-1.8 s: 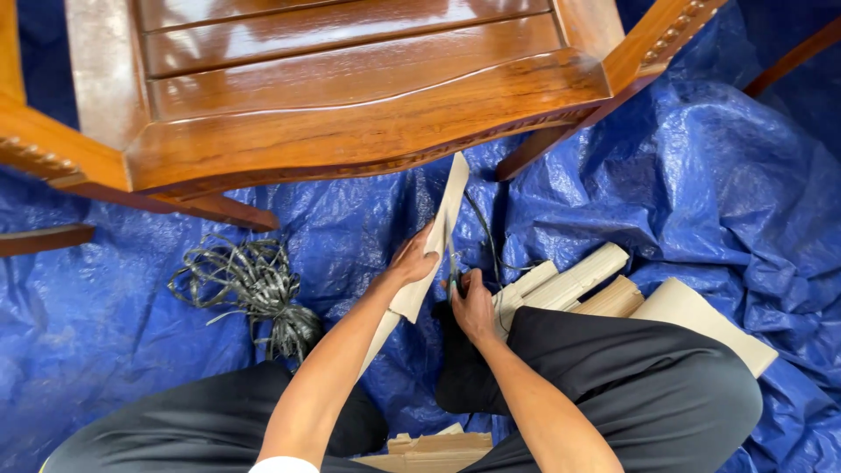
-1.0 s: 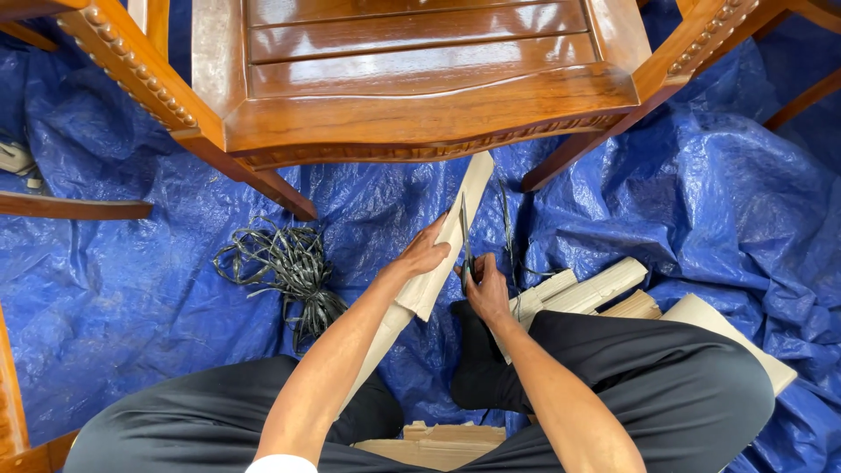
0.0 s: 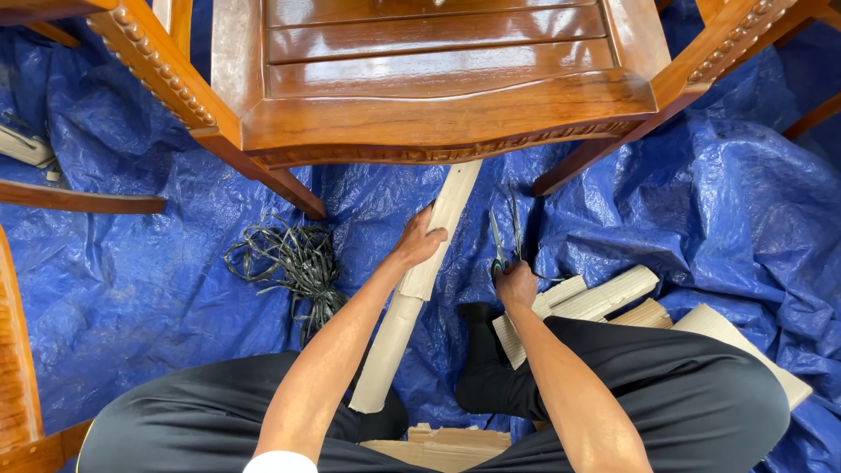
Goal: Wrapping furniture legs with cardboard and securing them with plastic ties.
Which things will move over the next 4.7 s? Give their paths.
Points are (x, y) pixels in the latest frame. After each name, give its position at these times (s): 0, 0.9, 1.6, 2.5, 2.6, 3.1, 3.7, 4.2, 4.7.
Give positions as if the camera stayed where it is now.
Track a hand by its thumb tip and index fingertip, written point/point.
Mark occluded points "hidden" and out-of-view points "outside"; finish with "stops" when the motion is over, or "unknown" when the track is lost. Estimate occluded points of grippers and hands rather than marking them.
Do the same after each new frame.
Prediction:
polished wooden armchair: (440, 72) (440, 72) (440, 72) (440, 72) (440, 72) (440, 72) (407, 32) (415, 44) (414, 5)
teal-handled scissors: (499, 252) (489, 256) (467, 281) stops
corrugated cardboard strip: (388, 344) (411, 342) (393, 352) (253, 210) (243, 193) (218, 194) (232, 219) (228, 221) (220, 199)
corrugated cardboard strip: (442, 226) (429, 209) (437, 276) (433, 290) stops
left hand: (445, 233)/(442, 198) (429, 237)/(425, 215) (415, 328)/(394, 291) (225, 224)/(220, 216) (220, 218)/(205, 199) (222, 201)/(169, 178) (225, 211)/(189, 189) (218, 210)/(175, 184) (207, 184)/(163, 159)
right hand: (495, 268)/(510, 273) (481, 275)/(490, 273) (442, 280)/(446, 275) (272, 229)/(274, 212) (256, 207)/(264, 194) (267, 206)/(268, 178) (545, 160)/(516, 119) (550, 169)/(523, 127) (632, 117)/(571, 43)

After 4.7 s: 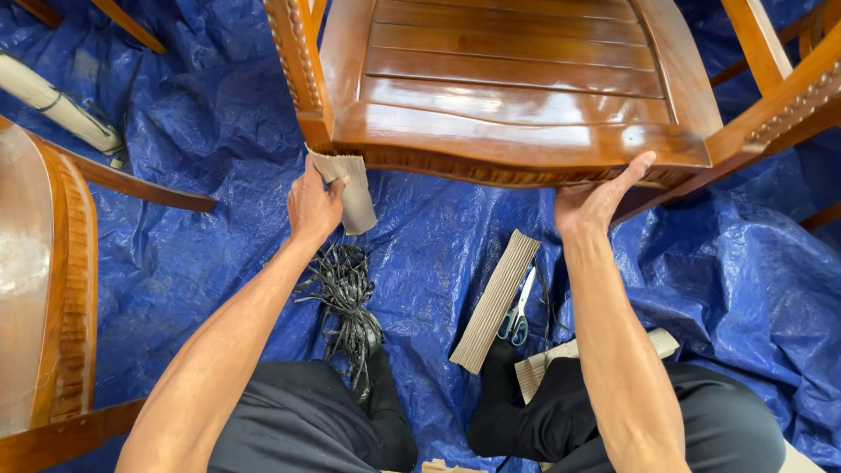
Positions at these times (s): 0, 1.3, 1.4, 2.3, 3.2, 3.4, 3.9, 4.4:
polished wooden armchair: (513, 92) (536, 16) (535, 5) (559, 70) stops
corrugated cardboard strip: (348, 192) (344, 108) (347, 98) (337, 65) (537, 289) (510, 304) (497, 305) (487, 289)
bundle of black plastic ties: (342, 296) (342, 296) (342, 296) (342, 296) (329, 283) (328, 278) (332, 280) (317, 270)
left hand: (345, 178)/(324, 156) (344, 78)/(326, 60) (345, 63)/(327, 46) (343, 25)/(312, 24) (355, 286)/(301, 268) (374, 299)/(309, 284) (359, 298)/(313, 292) (332, 278)/(285, 265)
right hand: (655, 164)/(610, 128) (683, 37)/(638, 48) (690, 17)/(643, 27) outside/(648, 18) (538, 273)/(535, 277) (515, 287)/(512, 289) (494, 298)/(504, 299) (490, 291)/(500, 283)

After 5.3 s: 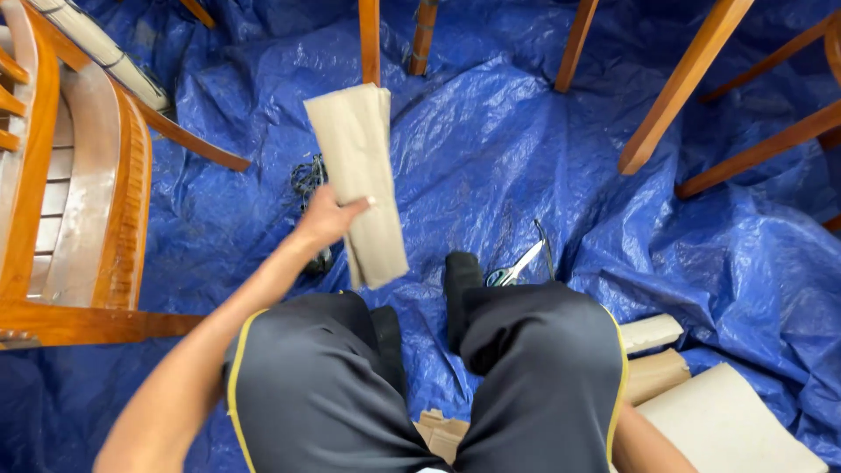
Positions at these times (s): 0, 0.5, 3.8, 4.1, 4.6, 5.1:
corrugated cardboard strip: (360, 184) (350, 156) (224, 282) (169, 63) (367, 108) (358, 90)
corrugated cardboard strip: (374, 184) (370, 155) hidden outside (371, 84) (357, 70)
flat brown cardboard pad: (442, 434) (420, 438) (422, 326) stops
left hand: (370, 204)/(369, 194) (343, 176)/(338, 159) (238, 324)/(225, 324) (233, 87)/(211, 77) (365, 78)/(376, 82) (342, 63)/(366, 64)
right hand: (517, 290)/(510, 281) (554, 394)/(548, 382) (639, 302)/(636, 305) (564, 90)/(554, 86) (382, 87)/(349, 121) (368, 103)/(366, 120)

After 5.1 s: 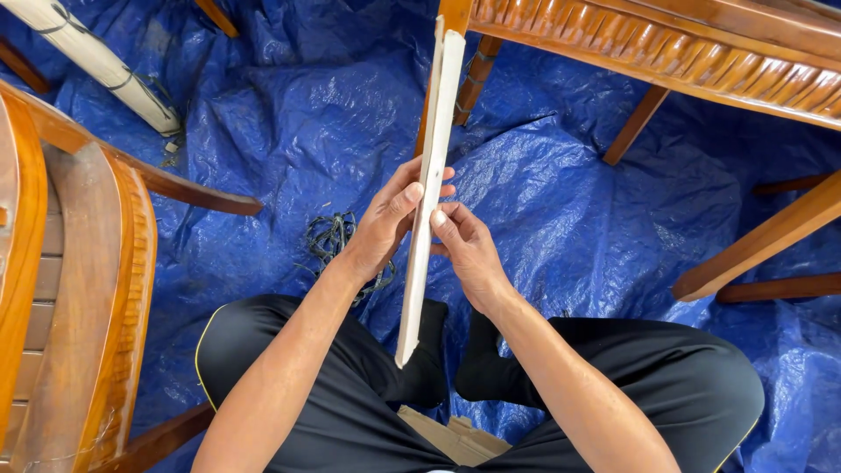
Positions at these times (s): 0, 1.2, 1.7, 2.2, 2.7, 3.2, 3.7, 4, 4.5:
corrugated cardboard strip: (423, 197) (409, 179) (436, 130) (431, 146) (430, 149) (426, 147) (430, 128) (430, 126) (424, 133)
corrugated cardboard strip: (432, 197) (516, 241) stops
left hand: (414, 186)/(437, 158) (440, 190)/(402, 167) (453, 163)/(412, 119) (446, 146)/(428, 107) (437, 110)/(427, 74) (423, 131)/(415, 94) (443, 148)/(418, 108) (437, 154)/(413, 111) (434, 151)/(415, 107)
right hand: (434, 214)/(425, 222) (434, 251)/(455, 223) (445, 187)/(442, 186) (425, 199)/(432, 185) (424, 194)/(435, 202) (419, 205)/(420, 212) (425, 205)/(425, 198) (422, 215)/(421, 208) (412, 218)/(417, 198)

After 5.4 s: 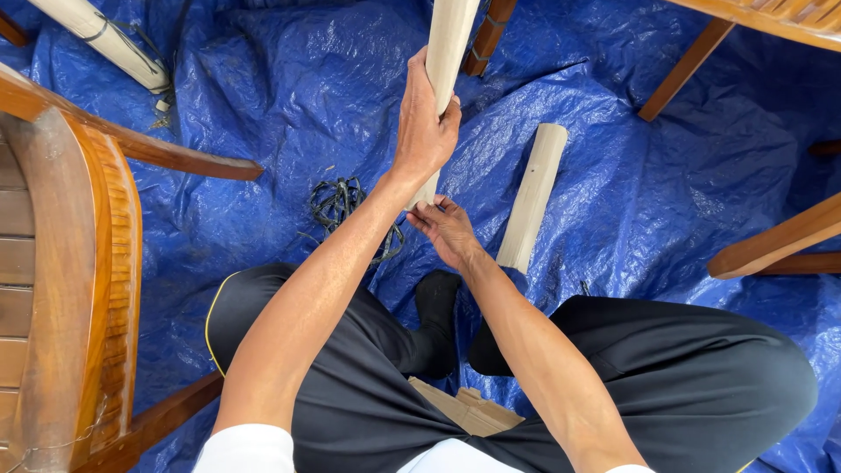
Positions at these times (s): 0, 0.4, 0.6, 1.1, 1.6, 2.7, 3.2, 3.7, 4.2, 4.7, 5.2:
teal-handled scissors: hidden hidden hidden (650, 348) (554, 339) (574, 295) (532, 272) (535, 271) (532, 267) stops
corrugated cardboard strip: (440, 85) (461, 123) (440, 115) (519, 198) (559, 210) (429, 187) (393, 189) (389, 188) (387, 190) (385, 195) (380, 199)
left hand: (454, 96)/(431, 45) (477, 111)/(411, 49) (526, 219)/(547, 162) (540, 210)/(545, 173) (599, 205)/(604, 182) (529, 170)/(497, 149) (502, 194)/(482, 163) (502, 203)/(478, 172) (501, 204)/(476, 174) (501, 213)/(484, 183) (498, 217)/(485, 188)
right hand: (421, 203)/(422, 200) (470, 231)/(473, 227) (537, 275)/(537, 259) (756, 386)/(748, 374) (531, 356)/(550, 363) (575, 380)/(548, 338) (519, 324)/(511, 303) (525, 323)/(515, 303) (520, 319)/(513, 306) (516, 312)/(508, 307) (511, 308)/(507, 307)

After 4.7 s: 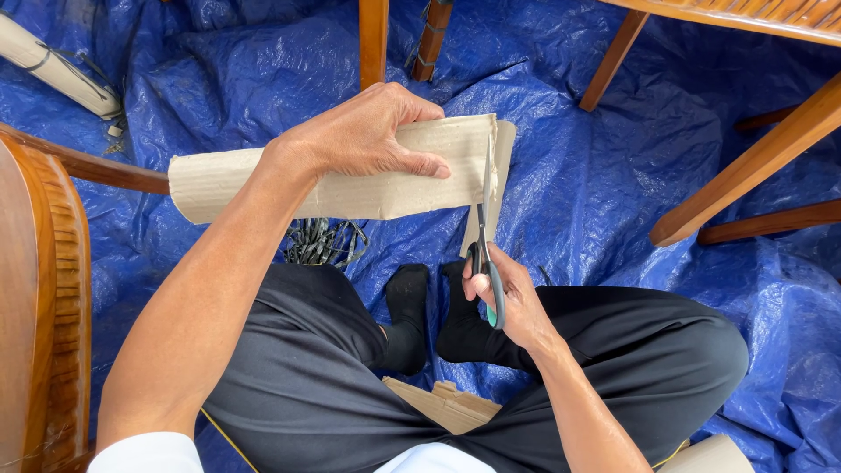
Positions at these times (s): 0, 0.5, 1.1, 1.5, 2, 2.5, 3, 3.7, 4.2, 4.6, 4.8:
teal-handled scissors: (484, 240) (482, 241) (480, 240) (481, 237) (482, 235) (485, 235) (485, 236) (487, 238) (433, 240) (408, 253) (408, 253)
corrugated cardboard strip: (339, 177) (335, 181) (332, 183) (333, 186) (334, 192) (337, 198) (334, 198) (338, 207) (348, 162) (377, 88) (361, 108)
left hand: (446, 185)/(432, 161) (445, 190)/(433, 166) (445, 195)/(431, 171) (448, 198)/(437, 173) (449, 204)/(443, 180) (452, 210)/(450, 184) (449, 216)/(449, 188) (447, 229)/(450, 203) (401, 115)/(394, 99) (372, 50)/(373, 24) (373, 32)/(367, 1)
right hand: (471, 277)/(468, 279) (467, 275)/(468, 281) (464, 270)/(467, 282) (464, 269)/(466, 278) (466, 265)/(464, 271) (467, 260)/(464, 268) (466, 261)/(462, 267) (463, 255)/(456, 253) (427, 254)/(446, 262) (407, 184)/(421, 166) (392, 147)/(404, 133)

